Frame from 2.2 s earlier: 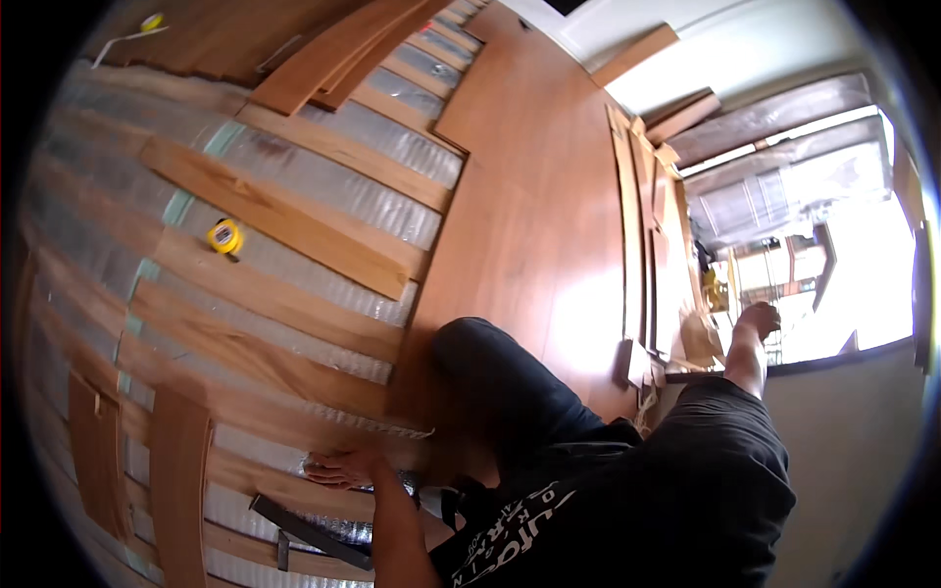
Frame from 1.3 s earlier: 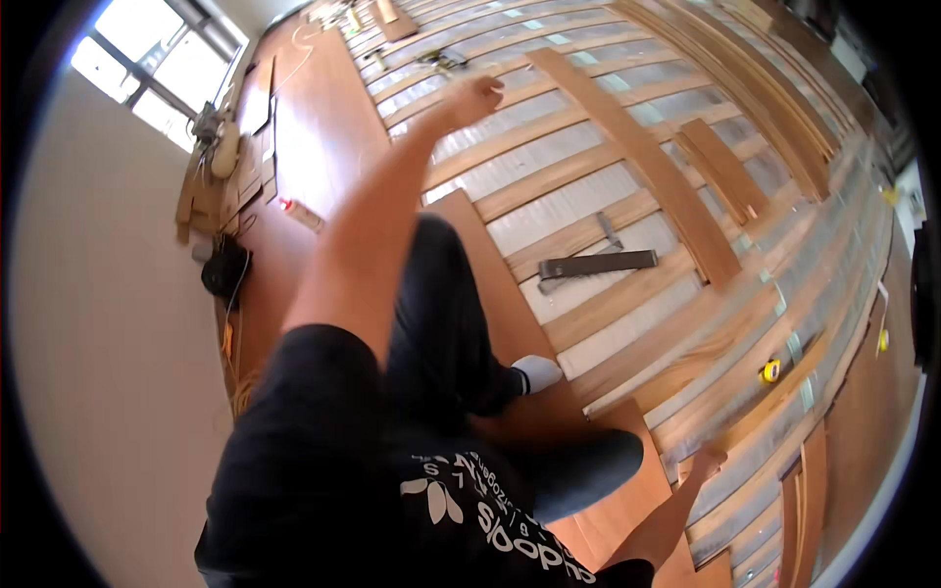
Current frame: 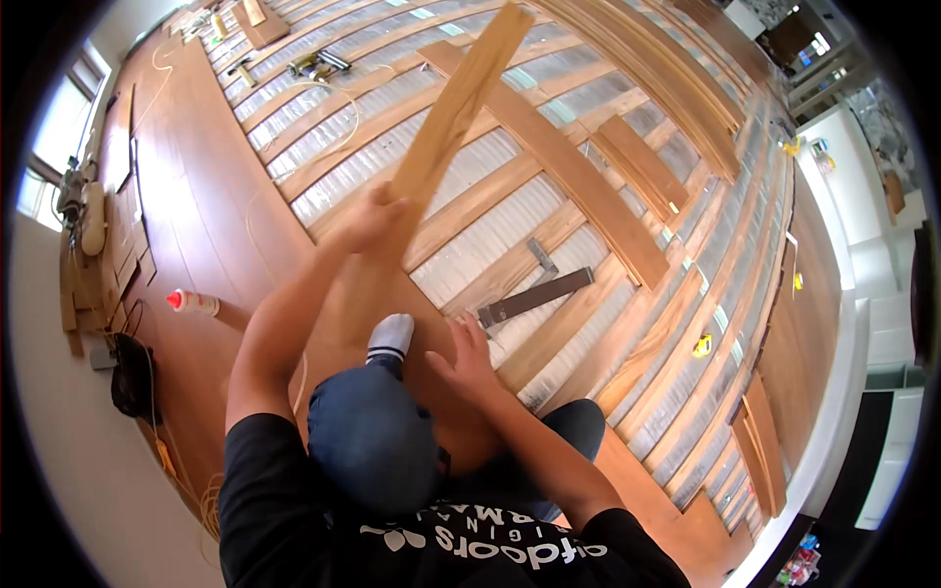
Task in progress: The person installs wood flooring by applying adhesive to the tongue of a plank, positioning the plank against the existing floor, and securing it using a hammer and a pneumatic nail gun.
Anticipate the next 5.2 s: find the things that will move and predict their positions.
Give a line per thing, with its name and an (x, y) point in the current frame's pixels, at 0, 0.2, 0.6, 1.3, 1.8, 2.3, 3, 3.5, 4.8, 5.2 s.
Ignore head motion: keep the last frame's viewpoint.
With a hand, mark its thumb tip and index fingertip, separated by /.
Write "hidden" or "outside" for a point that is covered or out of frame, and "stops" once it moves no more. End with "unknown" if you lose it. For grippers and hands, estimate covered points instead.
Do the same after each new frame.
light wooden batten: (429, 154) (410, 192) (427, 205) (442, 201) (419, 205) (418, 219) (418, 209) stops
stack of long brown floor planks: (559, 154) (559, 154) (559, 154) (559, 154) (558, 151) (562, 135) (442, 156) (271, 220) (154, 328) (163, 354)
left hand: (426, 203)/(421, 198) (374, 213)/(367, 225) (382, 218)/(372, 231) (391, 223)/(389, 206) (371, 248)/(372, 227) (427, 222)/(428, 207) (442, 171)/(449, 168) (195, 222)/(210, 216) (153, 403)/(162, 370) (217, 465)/(221, 451)
right hand: (448, 353)/(471, 318) (495, 347)/(514, 326) (589, 380)/(608, 367) (627, 348)/(637, 351) (649, 275)/(653, 298) (674, 277)/(661, 288) (584, 383)/(571, 380) (456, 293)/(428, 284) (176, 351)/(183, 348) (474, 305)/(472, 304)

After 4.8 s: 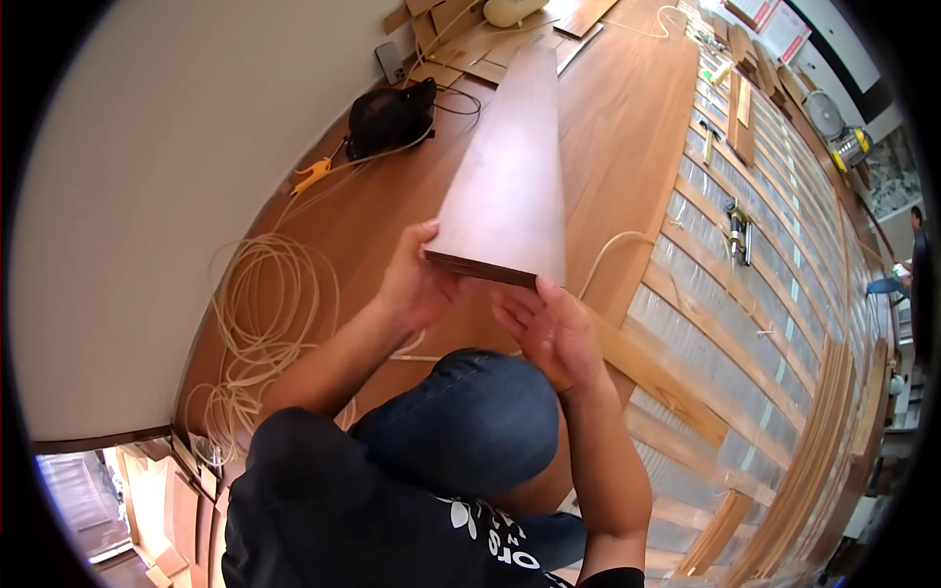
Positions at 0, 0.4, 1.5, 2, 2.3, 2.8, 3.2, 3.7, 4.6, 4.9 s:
light wooden batten: (650, 375) (650, 375) (650, 375) (650, 375) (658, 379) (673, 363) (700, 419) (681, 430) (680, 427) (698, 432)
stack of long brown floor planks: (510, 176) (438, 155) (517, 135) stops
left hand: (431, 222)/(476, 220) (329, 258)/(344, 255) (526, 270)/(536, 265) (574, 340)/(605, 314) (598, 356)/(616, 328) (638, 376)/(647, 340) (661, 401)/(674, 374) (653, 401)/(666, 384) (644, 377)/(651, 374) (654, 411)/(678, 405)
right hand: (548, 282)/(531, 266) (610, 486)/(607, 481) (606, 515)/(609, 510) (569, 557)/(579, 555) (611, 512)/(615, 510) (636, 401)/(638, 405) (629, 462)/(630, 463) (667, 434)/(681, 431) (674, 405)/(689, 405) (676, 407)/(693, 408)

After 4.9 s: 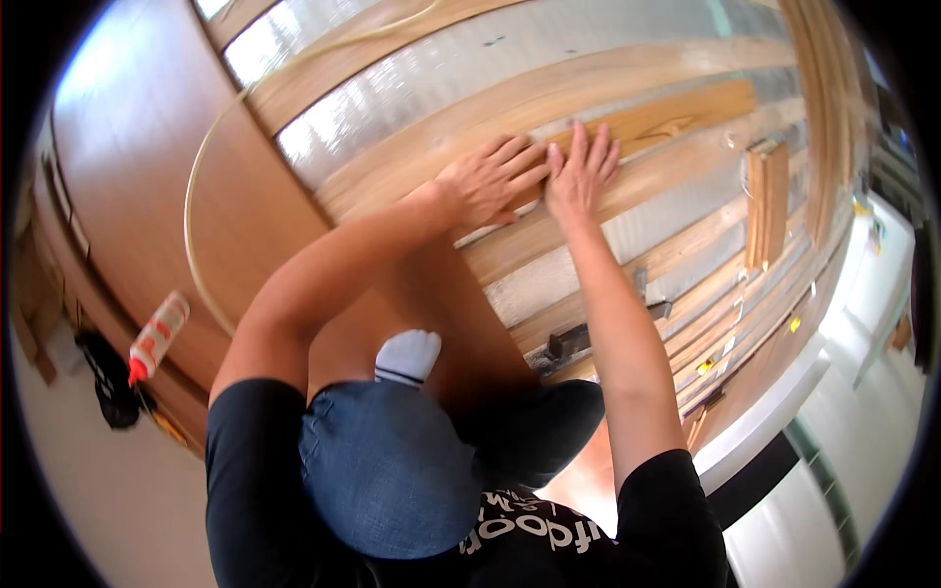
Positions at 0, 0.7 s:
left hand: (513, 212)/(540, 166) (580, 112)/(600, 79)
right hand: (548, 147)/(577, 121) (599, 175)/(633, 169)

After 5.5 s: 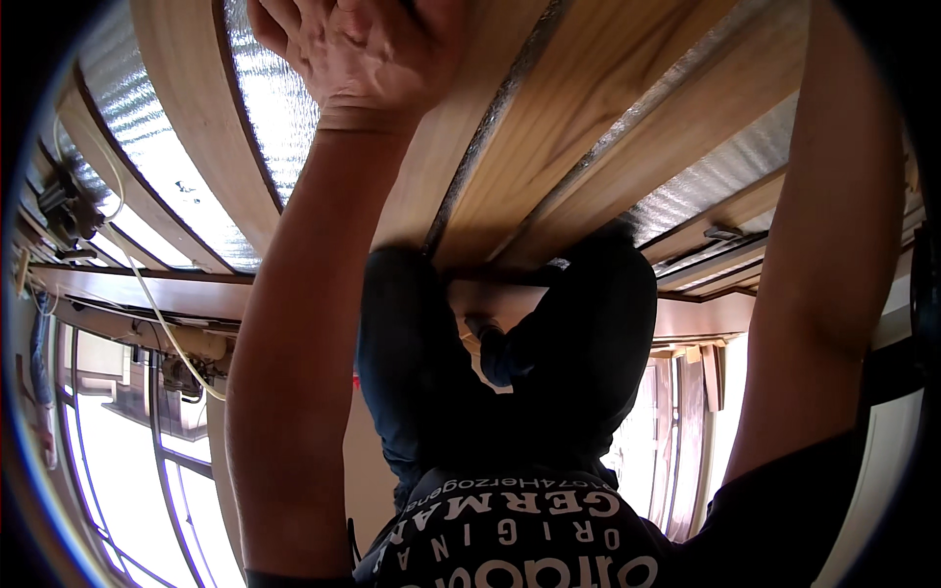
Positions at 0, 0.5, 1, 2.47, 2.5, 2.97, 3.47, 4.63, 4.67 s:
stack of short brown floor planks: hidden hidden hidden hidden hidden hidden hidden (551, 555) (522, 565)

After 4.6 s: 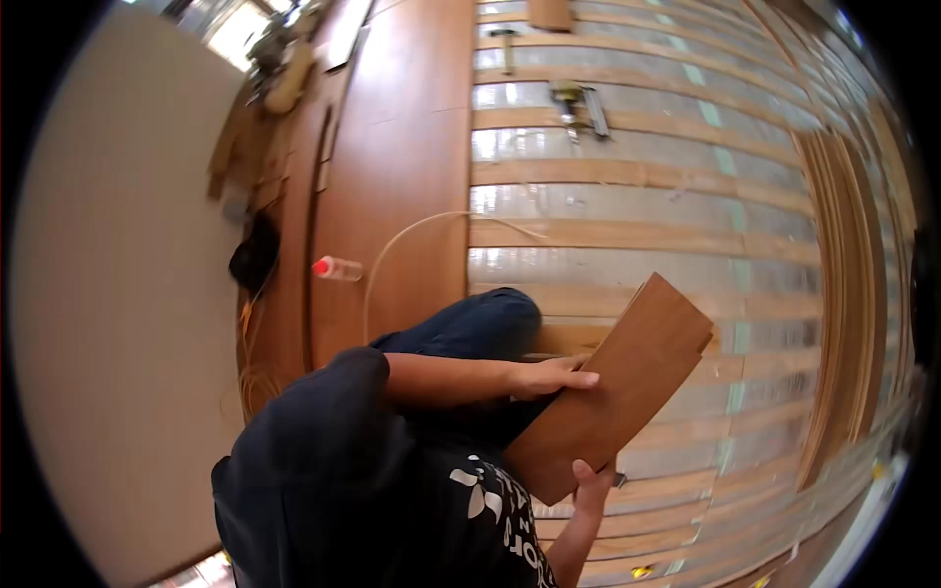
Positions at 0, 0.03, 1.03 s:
stack of short brown floor planks: (615, 385) (601, 379) (225, 311)
left hand: (595, 371)/(611, 361) (587, 377)/(610, 359) (216, 312)/(230, 301)
right hand: (575, 459)/(598, 429) (573, 458)/(600, 424) (506, 378)/(523, 363)

